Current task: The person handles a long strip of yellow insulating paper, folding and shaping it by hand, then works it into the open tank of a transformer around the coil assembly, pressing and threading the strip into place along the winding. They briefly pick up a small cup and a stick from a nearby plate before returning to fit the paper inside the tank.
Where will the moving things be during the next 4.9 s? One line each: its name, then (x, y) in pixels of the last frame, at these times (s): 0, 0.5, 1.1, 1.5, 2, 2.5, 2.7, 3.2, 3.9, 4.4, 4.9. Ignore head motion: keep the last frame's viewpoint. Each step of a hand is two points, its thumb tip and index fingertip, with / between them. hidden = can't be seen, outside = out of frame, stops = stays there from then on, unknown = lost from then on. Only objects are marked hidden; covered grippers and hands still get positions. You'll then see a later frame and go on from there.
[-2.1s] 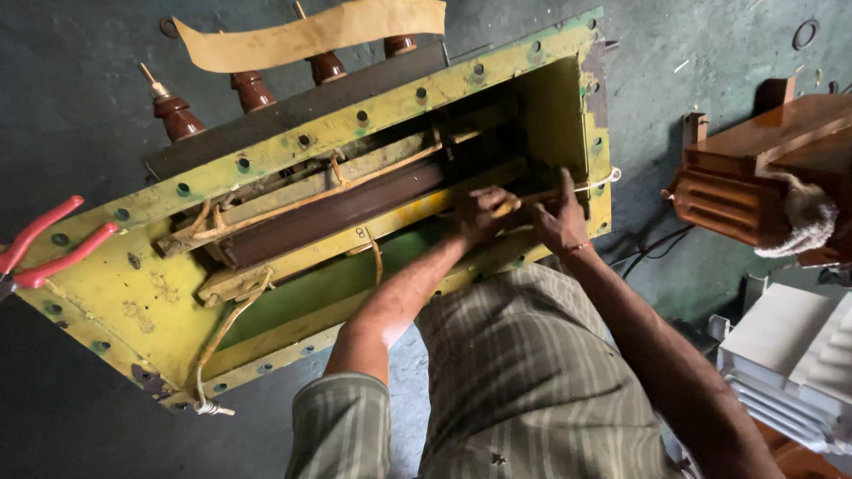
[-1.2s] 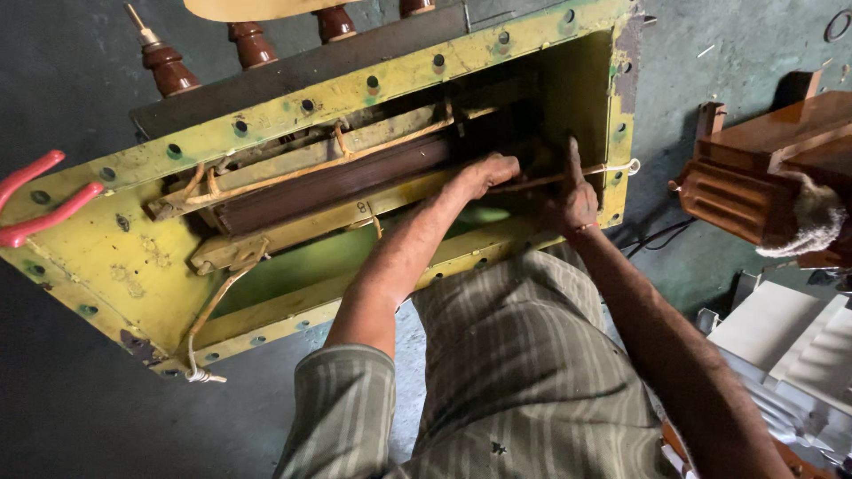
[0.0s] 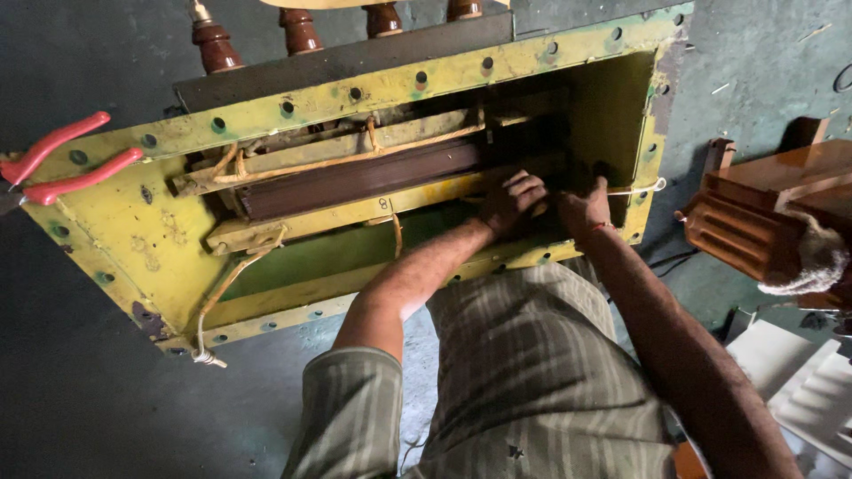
paper-wrapped lead wire: (579, 194) (577, 194) (565, 194) (563, 195) (565, 193) (566, 193) (567, 191) (619, 194) (636, 203) (640, 205) (617, 205)
short yellow paper wrapping strip: (538, 209) (533, 179) hidden hidden hidden hidden hidden hidden hidden hidden hidden
left hand: (536, 203)/(541, 194) (550, 182)/(540, 172) (534, 185)/(534, 189) (535, 182)/(533, 178) (521, 204)/(536, 190) (531, 190)/(538, 187) (543, 181)/(539, 181) (533, 187)/(530, 186) (533, 194)/(521, 173) (534, 192)/(514, 159) (538, 188)/(513, 151)
right hand: (570, 182)/(568, 175) (564, 198)/(604, 170) (556, 206)/(590, 154) (549, 201)/(590, 169) (564, 190)/(557, 182) (564, 192)/(562, 180) (553, 202)/(578, 165) (542, 184)/(549, 165) (530, 193)/(525, 179) (532, 199)/(534, 179) (524, 183)/(530, 172)

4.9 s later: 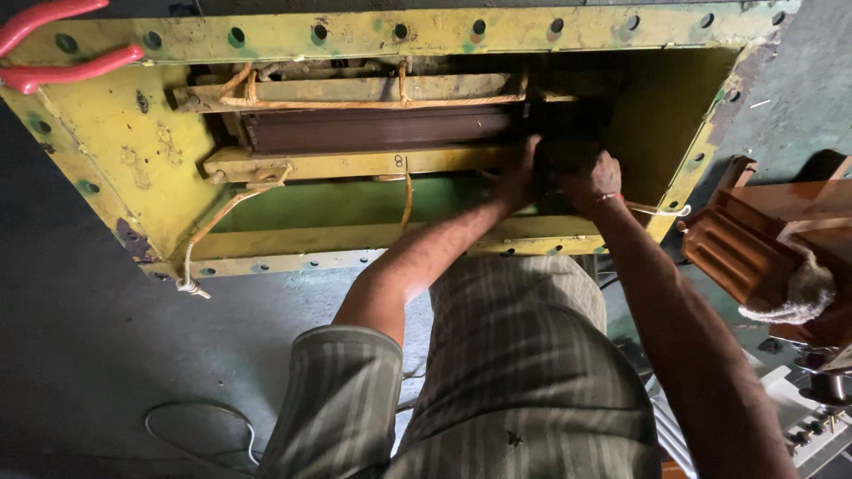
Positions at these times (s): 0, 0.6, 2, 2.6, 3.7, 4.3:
paper-wrapped lead wire: (639, 208) (666, 215) (664, 216) (659, 223) (577, 205) (593, 206)
left hand: (561, 174)/(544, 129) (566, 175)/(548, 125) (555, 158)/(543, 140) (563, 178)/(553, 152) (561, 209)/(557, 200) (557, 194)/(559, 193)
right hand: (550, 166)/(558, 156) (563, 181)/(560, 170) (569, 182)/(609, 147) (573, 212)/(562, 197) (583, 202)/(590, 194) (662, 252)/(698, 208)

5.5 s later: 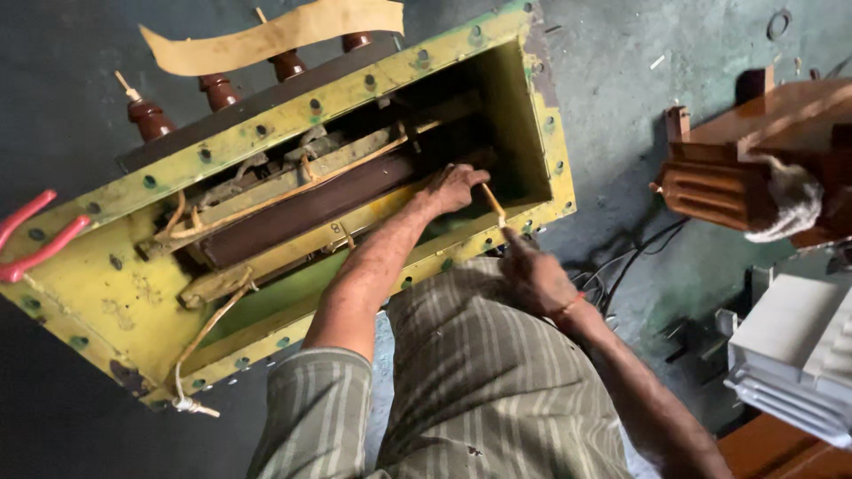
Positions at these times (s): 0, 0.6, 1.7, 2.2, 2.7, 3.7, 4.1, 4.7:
paper-wrapped lead wire: (493, 201) (498, 201) (484, 210) (487, 206) (489, 206) (472, 200) (433, 187) (434, 164)
left hand: (465, 189)/(486, 179) (470, 181)/(468, 151) (472, 182)/(465, 186) (461, 182)/(461, 180) (465, 183)/(454, 186) (445, 188)/(454, 176) (391, 192)/(390, 190) (408, 178)/(398, 178)
right hand: (509, 258)/(512, 223) (511, 263)/(522, 230) (499, 275)/(506, 242) (501, 270)/(515, 233) (503, 270)/(513, 239) (522, 245)/(517, 229) (476, 182)/(473, 169) (465, 161)/(465, 164)

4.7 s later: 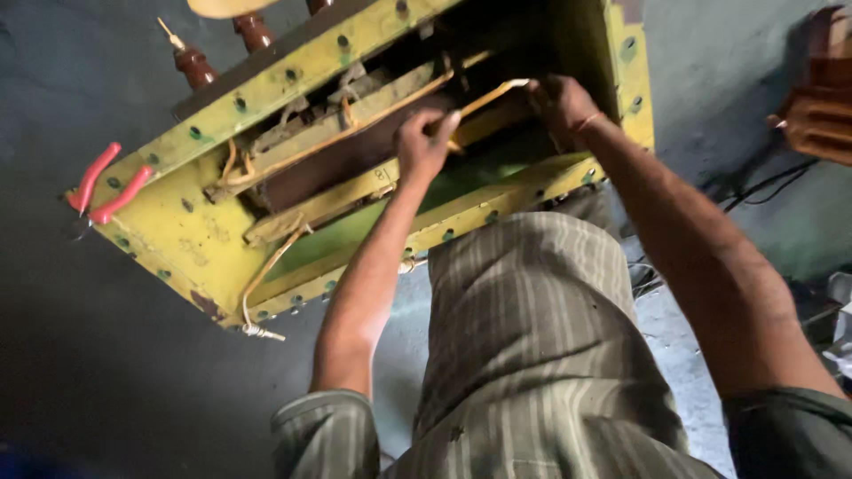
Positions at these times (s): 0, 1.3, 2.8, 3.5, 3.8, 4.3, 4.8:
paper-wrapped lead wire: (486, 98) (525, 114) (564, 199) (576, 187) stops
left hand: (454, 117)/(445, 117) (485, 107)/(480, 92) (479, 153)/(470, 145) (527, 151)/(532, 129) (524, 145)/(523, 129) (515, 128)/(502, 115) (514, 125)/(514, 109)
right hand: (522, 93)/(523, 97) (557, 192)/(578, 181) (544, 254)/(554, 236) (552, 224)/(550, 192) (553, 212)/(551, 192) (561, 205)/(557, 200) (559, 209)/(566, 191)

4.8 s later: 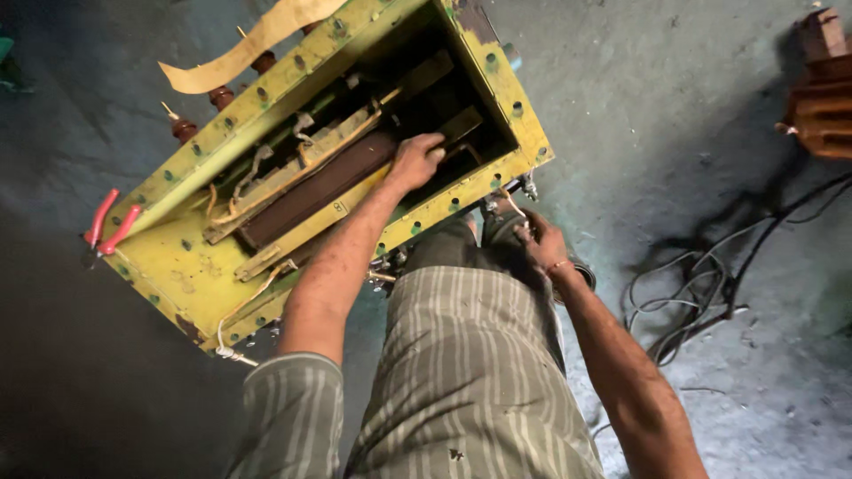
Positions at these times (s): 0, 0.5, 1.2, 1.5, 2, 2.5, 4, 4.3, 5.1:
long yellow insulating paper strip: (250, 51) (250, 51) (250, 51) (250, 51) (250, 51) (250, 51) (236, 19) (254, 11) hidden
paper-wrapped lead wire: (507, 197) (513, 203) (512, 201) (498, 180) stops
left hand: (446, 147)/(446, 134) (469, 155)/(467, 153) (344, 198)/(340, 188) (337, 277)/(337, 271) (402, 368)/(399, 360) (373, 386)/(367, 379) (168, 61)/(169, 52) (168, 28)/(175, 28) (644, 462)/(717, 458)
right hand: (517, 227)/(526, 210) (527, 227)/(526, 217) (507, 227)/(532, 200) (512, 239)/(532, 208) (518, 327)/(519, 321) (513, 302)/(507, 293) (432, 299)/(436, 292) (432, 289)/(435, 284) (645, 294)/(641, 283)

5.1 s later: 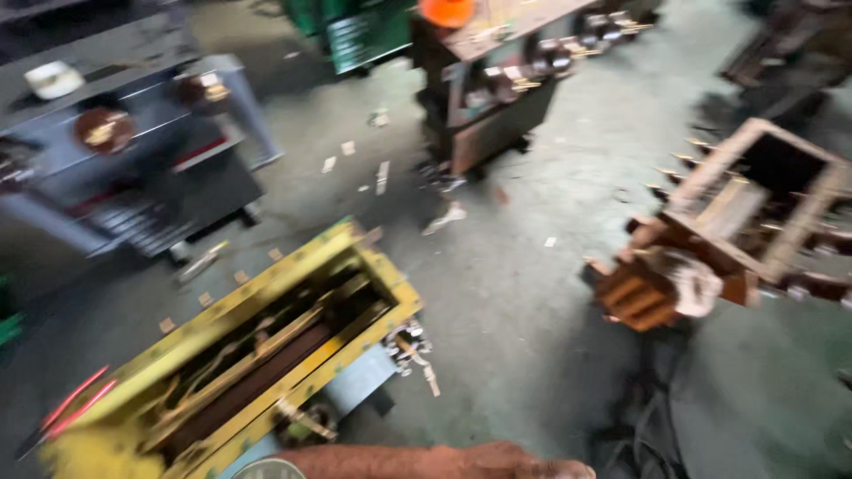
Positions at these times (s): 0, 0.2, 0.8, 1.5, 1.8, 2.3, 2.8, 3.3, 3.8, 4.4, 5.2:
long yellow insulating paper strip: hidden hidden (592, 294) (472, 172) (381, 132) (304, 117) (271, 76) (231, 90) (236, 122) (195, 132) (247, 209)
torn piece of yellow paper: hidden hidden hidden hidden hidden hidden (141, 84) (94, 26) (61, 8) (61, 8) hidden
left hand: outside/(570, 460) outside/(588, 448) (546, 278)/(541, 281) (437, 163)/(437, 175) (356, 134)/(359, 147) (272, 124)/(274, 133) (151, 102)/(160, 106) (76, 42)/(69, 41) (151, 56)/(154, 52) (134, 114)/(142, 122) (210, 212)/(221, 212)
right hand: (532, 416)/(530, 412) (586, 407)/(584, 403) (669, 272)/(668, 272) (501, 134)/(499, 142) (400, 92)/(399, 99) (308, 80)/(310, 86) (258, 35)/(262, 41) (231, 43)/(233, 50) (215, 75)/(217, 80) (198, 90)/(203, 97) (285, 205)/(282, 209)

